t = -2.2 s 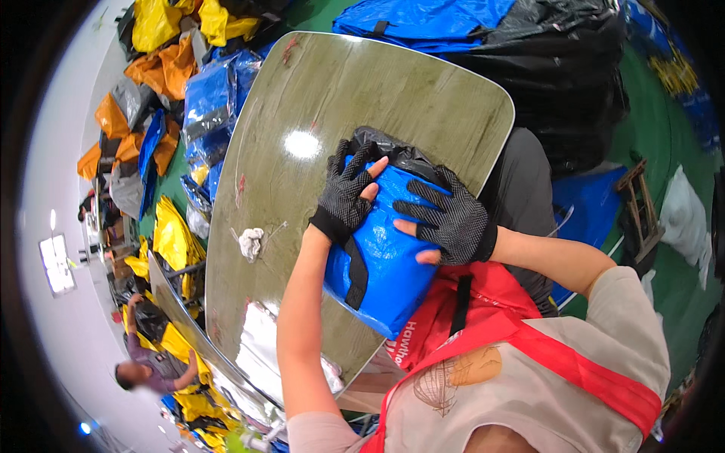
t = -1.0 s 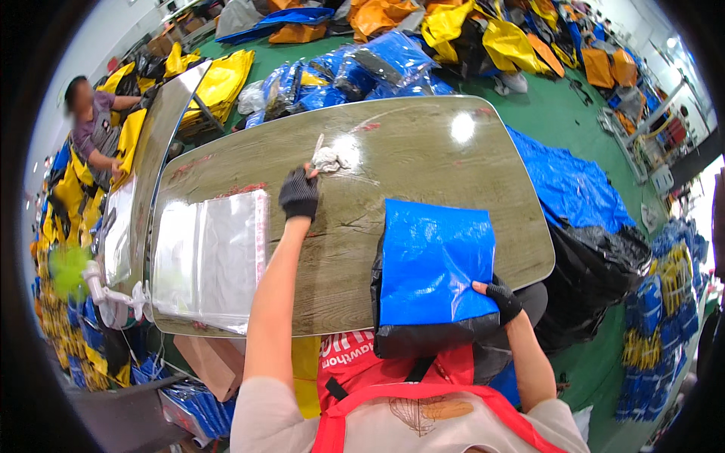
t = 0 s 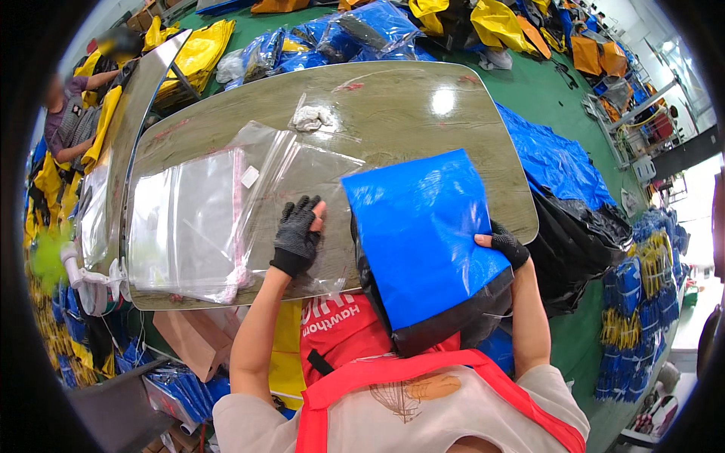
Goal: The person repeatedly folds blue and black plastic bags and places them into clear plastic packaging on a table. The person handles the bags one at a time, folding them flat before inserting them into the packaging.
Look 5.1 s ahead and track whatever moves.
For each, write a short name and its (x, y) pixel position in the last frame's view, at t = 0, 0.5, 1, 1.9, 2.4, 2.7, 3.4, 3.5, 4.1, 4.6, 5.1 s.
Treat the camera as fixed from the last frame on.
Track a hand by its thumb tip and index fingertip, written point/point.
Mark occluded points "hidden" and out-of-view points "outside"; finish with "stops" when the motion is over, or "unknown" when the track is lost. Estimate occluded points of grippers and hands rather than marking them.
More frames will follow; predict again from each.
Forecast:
folded blue and black bag: (428, 249) (342, 295) (343, 291) (346, 291) (330, 292) (374, 290) (394, 292) (404, 293) (409, 287) stops
clear plastic packaging sleeve: (304, 215) (288, 194) (292, 185) (311, 174) (313, 172) (373, 197) (411, 206) (419, 207) (416, 200) (414, 197) (411, 196)
left hand: (321, 222)/(325, 205) (309, 250)/(322, 233) (295, 251)/(302, 228) (293, 259)/(293, 235) (258, 251)/(257, 245) (316, 269)/(316, 267) (313, 272)/(336, 271) (320, 290)/(342, 286) (347, 273)/(341, 266) (349, 275)/(354, 270) (341, 276)/(340, 277)
right hand: (477, 239)/(465, 221) (391, 233)/(390, 216) (316, 199)/(317, 203) (388, 206)/(382, 208) (386, 253)/(382, 248) (435, 281)/(431, 271) (444, 313)/(438, 282) (446, 321)/(439, 294) (446, 295)/(477, 255) (386, 312)/(384, 272) (363, 301)/(362, 267)

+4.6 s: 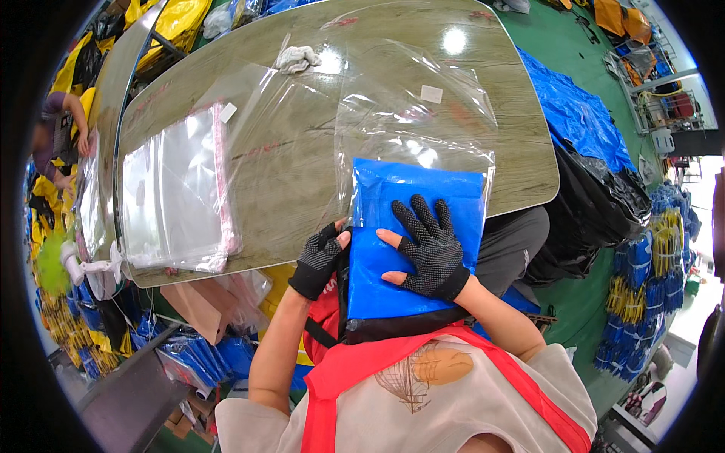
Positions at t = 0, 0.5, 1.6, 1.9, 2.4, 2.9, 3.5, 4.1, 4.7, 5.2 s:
folded blue and black bag: (410, 247) (413, 243) (399, 248) (389, 239) (389, 252) (384, 252) (400, 255) (387, 201) (462, 181) (475, 160)
clear plastic packaging sleeve: (417, 142) (415, 140) (418, 173) (398, 176) (397, 193) (387, 198) (403, 205) (380, 174) (436, 152) (451, 139)
left hand: (345, 232)/(352, 224) (337, 232)/(336, 233) (332, 318)/(328, 276) (345, 307)/(325, 272) (327, 250)/(319, 219) (327, 297)/(316, 246) (346, 243)/(332, 214) (356, 292)/(343, 264) (456, 216)/(522, 171) (498, 204)/(547, 177)
right hand: (385, 275)/(382, 231) (359, 265)/(358, 224) (452, 317)/(456, 261) (440, 291)/(447, 264) (442, 298)/(433, 248) (455, 258)/(442, 232) (485, 215)/(469, 197) (440, 311)/(462, 240) (459, 233)/(503, 185) (484, 215)/(514, 167)

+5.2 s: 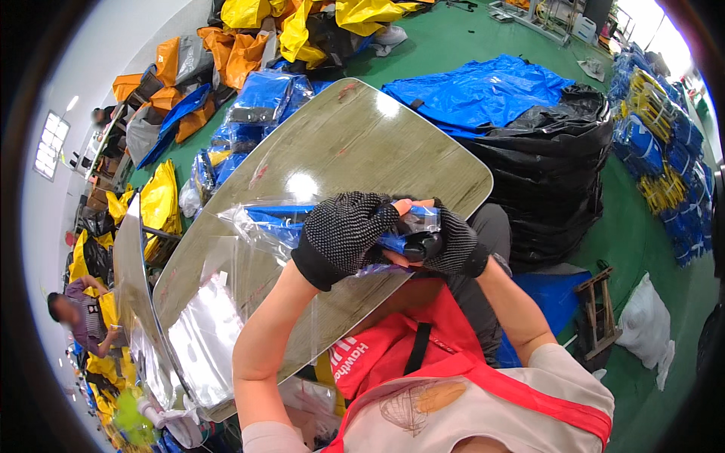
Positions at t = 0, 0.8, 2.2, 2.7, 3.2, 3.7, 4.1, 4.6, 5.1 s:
folded blue and black bag: (357, 232) (344, 225) (372, 225) (327, 185) (368, 231) (379, 294) (375, 296) (382, 302) (386, 302)
clear plastic packaging sleeve: (328, 232) (332, 204) (363, 221) (311, 169) (336, 222) (375, 277) (371, 282) (377, 288) (378, 283)
left hand: (394, 250)/(410, 203) (302, 286)/(301, 255) (271, 228)/(287, 213) (172, 155)/(200, 136) (162, 156)/(197, 163) (294, 205)/(302, 204) (316, 242)/(322, 246) (306, 224)/(314, 227) (292, 216)/(303, 212)
right hand: (405, 260)/(403, 208) (421, 296)/(421, 250) (442, 150)/(420, 150) (450, 39)/(438, 38) (471, 0)/(459, 2) (330, 251)/(332, 208) (381, 210)/(397, 214) (353, 196)/(352, 182) (298, 205)/(303, 201)

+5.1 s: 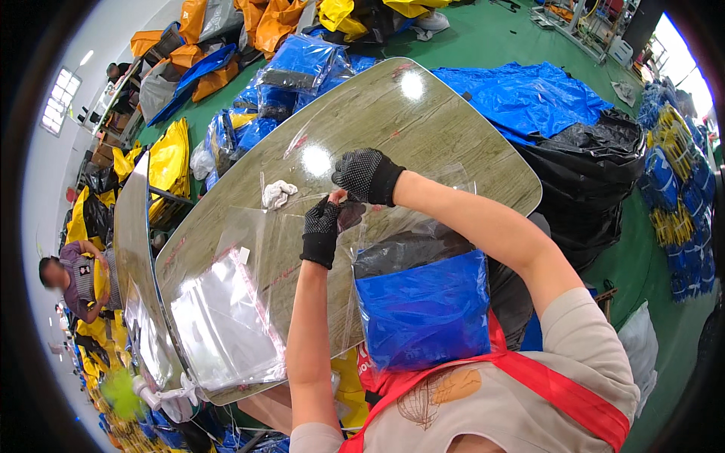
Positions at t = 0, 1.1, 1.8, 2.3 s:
left hand: (333, 197)/(342, 193) (338, 214)/(332, 201) (305, 199)/(317, 199) (312, 284)/(323, 266)
right hand: (344, 186)/(348, 182) (352, 198)/(353, 193) (436, 164)/(451, 177) (496, 260)/(486, 235)

